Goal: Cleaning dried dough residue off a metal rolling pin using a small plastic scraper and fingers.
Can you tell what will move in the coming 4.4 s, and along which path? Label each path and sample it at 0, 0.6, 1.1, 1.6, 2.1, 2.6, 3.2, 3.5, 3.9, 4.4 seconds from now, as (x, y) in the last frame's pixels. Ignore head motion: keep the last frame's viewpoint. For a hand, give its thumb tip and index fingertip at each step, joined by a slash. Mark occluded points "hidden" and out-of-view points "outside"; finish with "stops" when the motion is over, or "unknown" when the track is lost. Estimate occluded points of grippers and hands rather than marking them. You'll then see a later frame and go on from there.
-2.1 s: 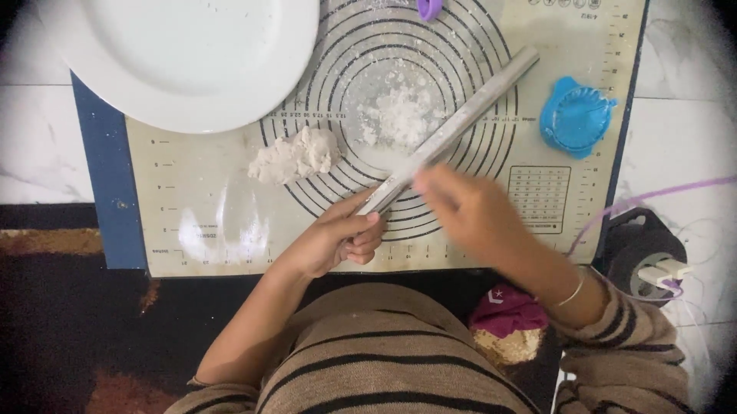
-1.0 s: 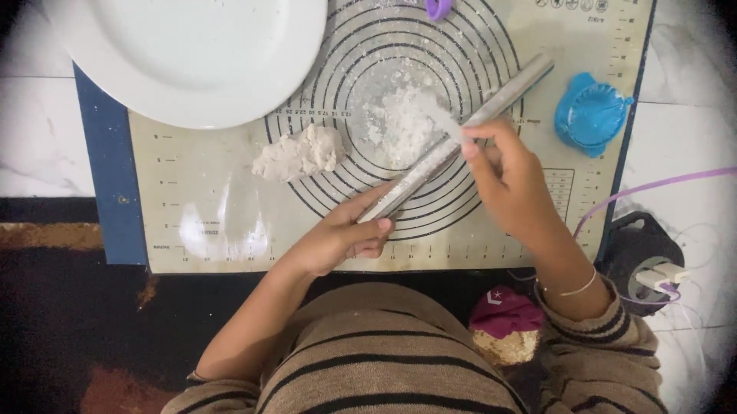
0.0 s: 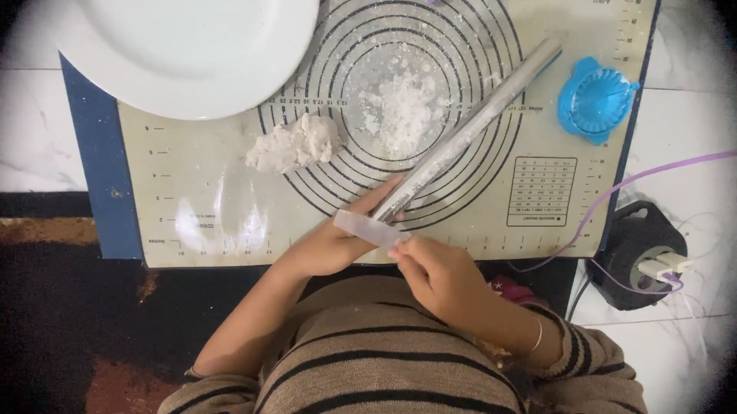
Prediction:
small translucent plastic scraper: (387, 236) (393, 220) (421, 192) (386, 228) (427, 168) (407, 198) (426, 170) (430, 161) (394, 218) (395, 218)
left hand: (392, 236)/(404, 182) (395, 231)/(402, 181) (388, 231)/(402, 193) (385, 232)/(405, 191) (384, 231)/(400, 177) (381, 229)/(404, 183) (386, 222)/(401, 177) (386, 222)/(403, 178) (375, 205)/(405, 202) (377, 214)/(409, 177)
right hand: (404, 248)/(402, 248) (411, 231)/(413, 240) (431, 216)/(432, 221) (406, 236)/(409, 239) (430, 197)/(432, 203) (414, 222)/(418, 218) (431, 201)/(435, 203) (439, 189)/(442, 189) (409, 235)/(408, 225) (419, 231)/(417, 222)

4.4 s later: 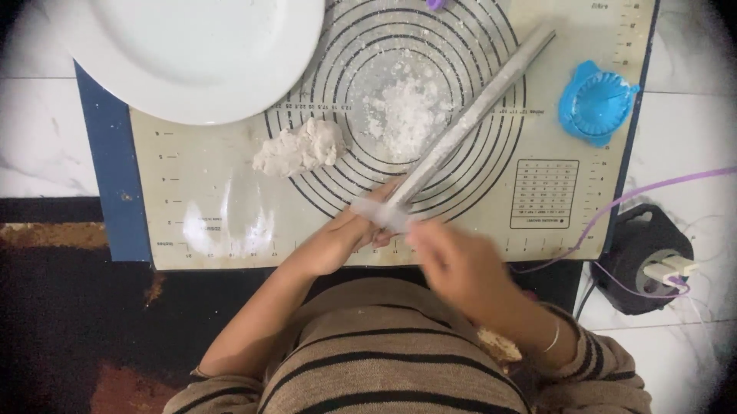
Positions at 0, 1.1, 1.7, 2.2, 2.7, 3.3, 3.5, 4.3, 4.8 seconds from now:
small translucent plastic scraper: (397, 220) (437, 166) (442, 144) (435, 134) (399, 178) (502, 59) (415, 149) (477, 120) (476, 127)
right hand: (420, 232)/(419, 223) (440, 197)/(438, 193) (449, 178)/(448, 175) (446, 174)/(438, 160) (433, 183)/(423, 170) (506, 93)/(501, 83) (443, 155)/(434, 147) (491, 140)/(477, 123) (481, 156)/(481, 161)

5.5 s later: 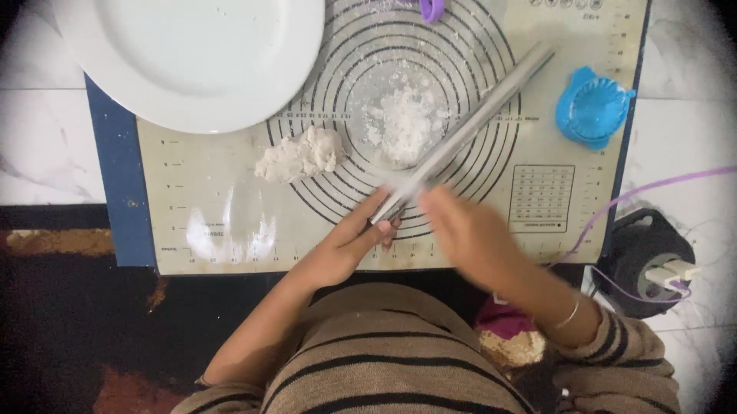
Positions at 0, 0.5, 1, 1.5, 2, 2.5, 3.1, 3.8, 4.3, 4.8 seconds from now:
small translucent plastic scraper: (412, 189) (449, 133) (494, 103) (514, 88) (527, 81) (485, 116) (518, 87) (530, 80) (450, 136) (427, 167)
left hand: (387, 221)/(400, 184) (386, 223)/(397, 179) (385, 221)/(395, 177) (382, 218)/(395, 176) (384, 219)/(397, 175) (379, 215)/(393, 175) (375, 211)/(392, 173) (381, 219)/(394, 175) (378, 214)/(396, 177) (366, 205)/(394, 179)
right hand: (435, 195)/(435, 197) (465, 146)/(461, 150) (501, 124)/(494, 120) (525, 118)/(521, 110) (533, 108)/(529, 98) (508, 131)/(502, 123) (529, 116)/(520, 106) (533, 107)/(531, 101) (475, 146)/(469, 140) (451, 187)/(451, 182)

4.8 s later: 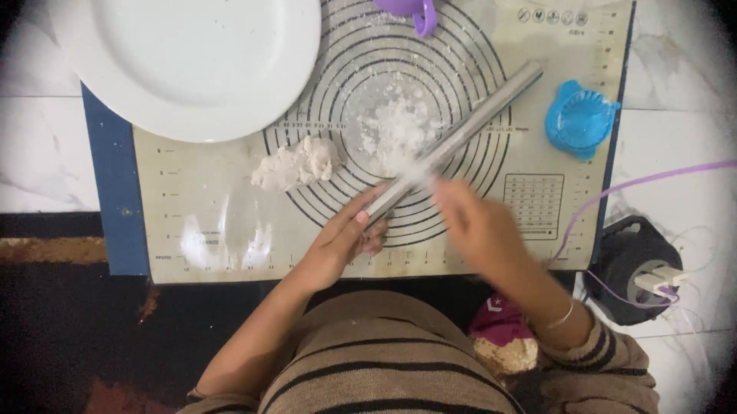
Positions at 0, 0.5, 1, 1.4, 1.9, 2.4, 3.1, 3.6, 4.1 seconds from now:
metal rolling pin: (449, 145) (449, 145) (453, 143) (444, 138) (442, 138) (491, 114) (528, 83) (411, 52) (409, 62)
small translucent plastic scraper: (421, 175) (490, 124) (516, 95) (524, 94) (531, 112) (548, 138) stops
left hand: (362, 211)/(390, 187) (362, 212)/(388, 184) (362, 210)/(391, 182) (348, 197)/(382, 181) (352, 202)/(380, 178) (375, 211)/(401, 174) (405, 206)/(412, 153) (382, 155)/(380, 128) (368, 165)/(365, 149)
right hand: (444, 194)/(445, 189) (490, 152)/(489, 145) (511, 123)/(505, 118) (524, 117)/(520, 109) (531, 135)/(538, 110) (396, 202)/(415, 154) (500, 99)/(497, 68) (332, 289)/(313, 244) (413, 136)/(428, 85)

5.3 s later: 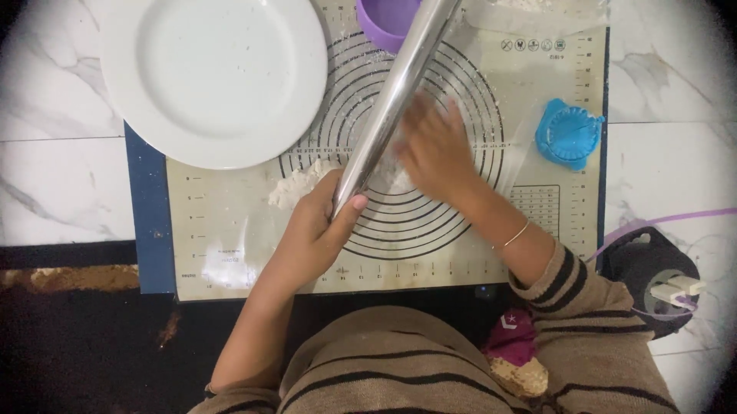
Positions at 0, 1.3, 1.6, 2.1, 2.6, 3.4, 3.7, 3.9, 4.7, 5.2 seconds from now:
metal rolling pin: (391, 101) (402, 93) (400, 91) (391, 90) (379, 85) (388, 88) (387, 91) (398, 92) (391, 94) (390, 98)
small translucent plastic scraper: (515, 155) (515, 155) (515, 155) (515, 155) (515, 155) hidden hidden hidden (525, 142) (473, 176)
left hand: (363, 195)/(363, 183) (367, 199)/(371, 199) (365, 199)/(366, 205) (357, 194)/(363, 189) (354, 192)/(361, 191) (356, 191)/(363, 185) (359, 191)/(366, 188) (363, 196)/(369, 193) stops
right hand: (395, 143)/(392, 103) (339, 126)/(331, 83) (342, 108)/(364, 55) (365, 143)/(380, 92) (341, 103)/(367, 48) (384, 119)/(401, 68) (455, 88)/(477, 42) (445, 137)/(459, 111) (517, 171)/(522, 165) (492, 193)/(492, 200)

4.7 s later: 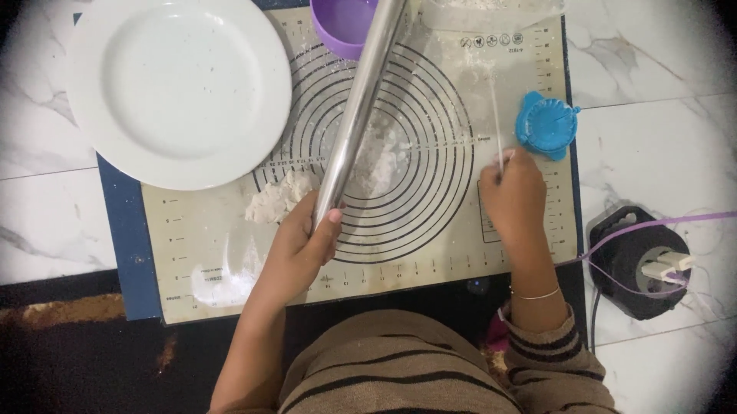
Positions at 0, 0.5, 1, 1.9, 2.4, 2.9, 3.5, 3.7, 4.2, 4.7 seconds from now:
small translucent plastic scraper: (499, 138) (450, 176) (380, 201) (380, 222) stops
blue plastic dumpling mold: (546, 125) (546, 125) (546, 125) (546, 125) (546, 125) (546, 125) (540, 140) (502, 176) (458, 191) (458, 191)
right hand: (497, 166)/(502, 160) (473, 190)/(475, 197) (403, 229)/(390, 202) (377, 164)/(365, 111) (378, 136)/(394, 80) (447, 95)/(493, 50) (516, 168)/(557, 98) (496, 212)/(493, 134) (491, 202)/(479, 137) (505, 120)/(548, 72)

